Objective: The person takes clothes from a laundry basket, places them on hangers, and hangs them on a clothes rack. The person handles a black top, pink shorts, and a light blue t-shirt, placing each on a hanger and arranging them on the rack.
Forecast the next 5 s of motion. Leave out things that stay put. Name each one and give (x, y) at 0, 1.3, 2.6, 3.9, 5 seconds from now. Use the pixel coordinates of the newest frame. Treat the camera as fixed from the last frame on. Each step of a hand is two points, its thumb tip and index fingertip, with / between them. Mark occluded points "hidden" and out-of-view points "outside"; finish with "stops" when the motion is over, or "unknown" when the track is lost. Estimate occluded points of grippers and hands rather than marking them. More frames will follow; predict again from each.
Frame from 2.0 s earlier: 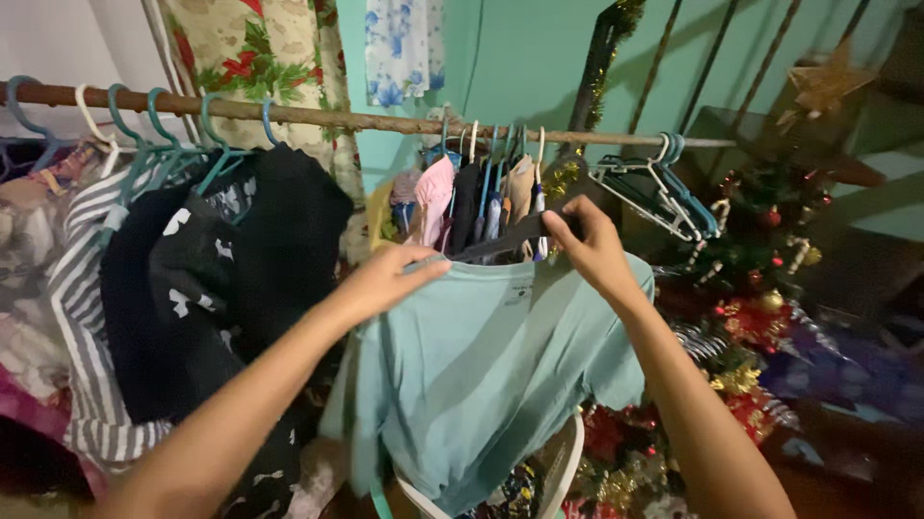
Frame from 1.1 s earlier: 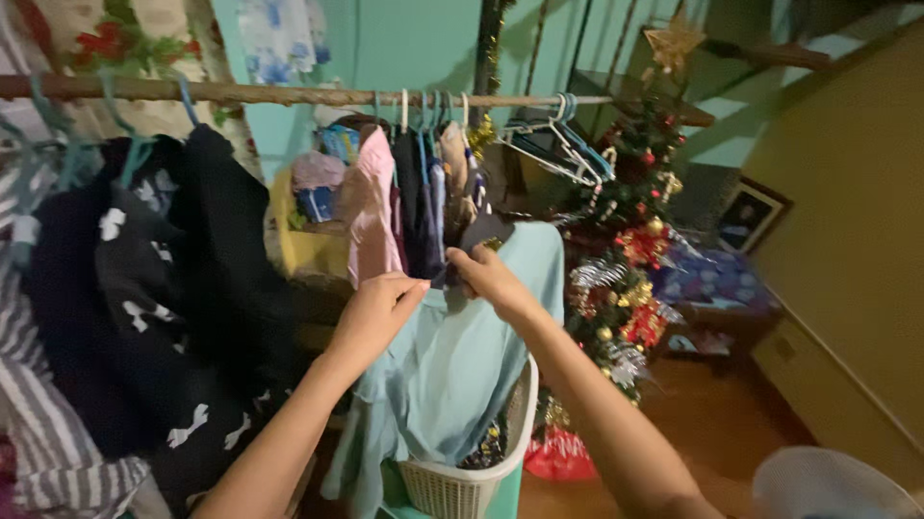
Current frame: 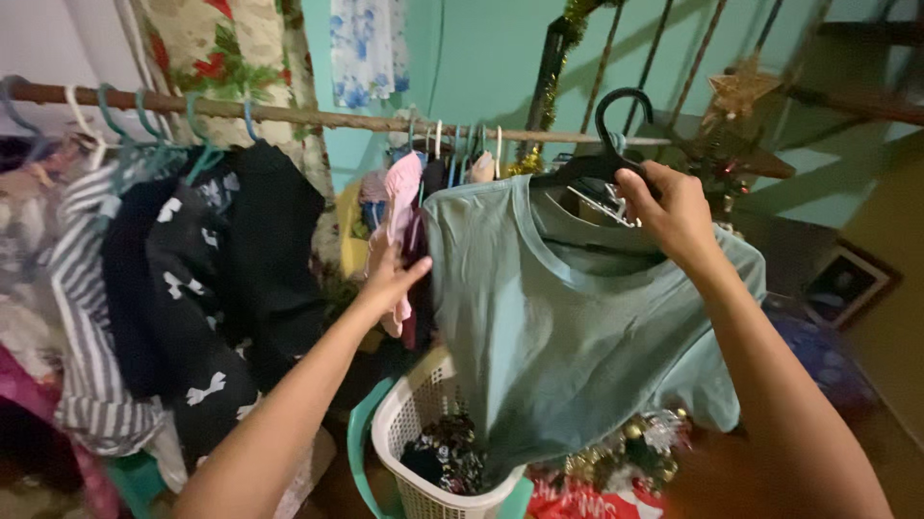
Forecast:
light blue t-shirt: (577, 317) (492, 356) (499, 361) (477, 357) (380, 233)
black plastic hanger: (606, 167) (528, 216) (539, 241) (518, 206) (407, 19)
left hand: (425, 268)/(397, 240) (362, 309)/(353, 306) (372, 384)/(380, 372) (410, 242)/(402, 239) outside
right hand: (620, 175)/(624, 197) (538, 216)/(545, 215) (553, 238)/(560, 238) (535, 201)/(538, 202) (514, 105)/(519, 84)

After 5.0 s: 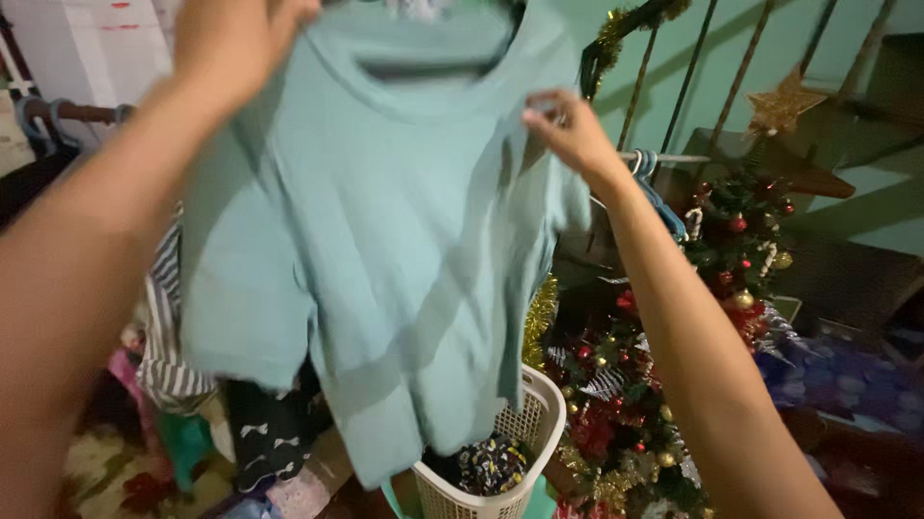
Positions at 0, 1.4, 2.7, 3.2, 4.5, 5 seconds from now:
light blue t-shirt: (397, 231) (310, 362) (357, 326) (354, 291) (339, 309) (336, 326)
black plastic hanger: (426, 43) (295, 186) (321, 113) (345, 114) (340, 173) (338, 180)
left hand: (295, 15)/(282, 9) (239, 247)/(221, 248) (340, 247)/(349, 245) (289, 253)/(290, 259) (316, 230)/(308, 202) (322, 250)/(308, 209)
right hand: (523, 117)/(531, 98) (336, 223)/(332, 242) (327, 118)/(341, 132) (353, 130)/(337, 136) (341, 183)/(337, 187) (367, 306)/(366, 287)

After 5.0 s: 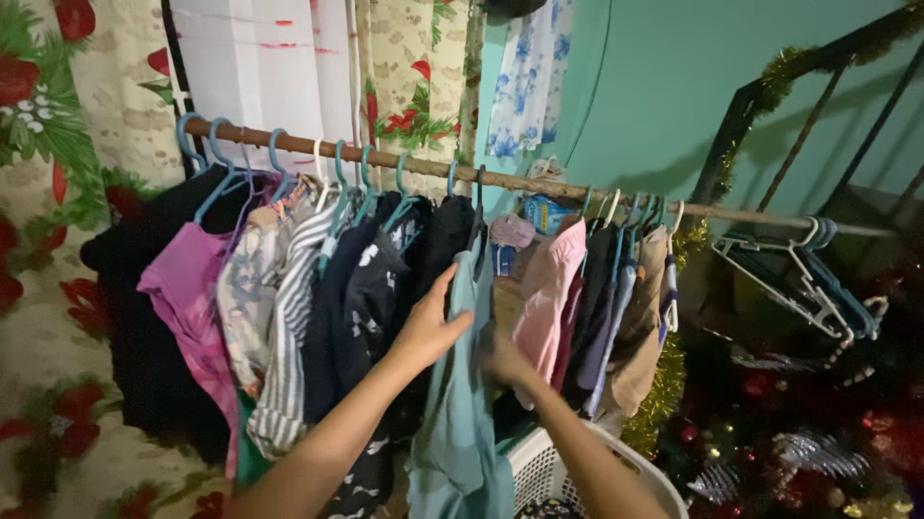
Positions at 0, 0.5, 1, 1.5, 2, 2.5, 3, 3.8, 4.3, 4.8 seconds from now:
light blue t-shirt: (456, 389) (460, 384) (463, 382) (441, 341) stops
black garment on blue hanger: (141, 324) (141, 324) (141, 324) (141, 324) (85, 313) (96, 286) outside stops
magenta top on blue hanger: (195, 303) (195, 303) (195, 303) (195, 303) (195, 303) (195, 303) (190, 308) (120, 286) (115, 277) (19, 256)
green garment on purple hanger: (248, 454) (248, 454) (248, 454) (248, 454) (248, 454) (248, 454) (248, 454) (194, 373) (229, 367) (221, 382)
left hand: (469, 316)/(453, 262) (467, 325)/(455, 298) (450, 338)/(437, 309) (369, 209)/(359, 188) (262, 141)/(236, 98) (148, 134)/(171, 109) (230, 158)/(234, 129) (164, 140)/(169, 116) (164, 139)/(154, 110) (213, 153)/(208, 123)
right hand: (480, 359)/(480, 335) (416, 361)/(421, 338) (452, 411)/(448, 396) (406, 226)/(416, 215) (338, 219)/(370, 193) (320, 230)/(354, 204) (332, 236)/(362, 210) unknown

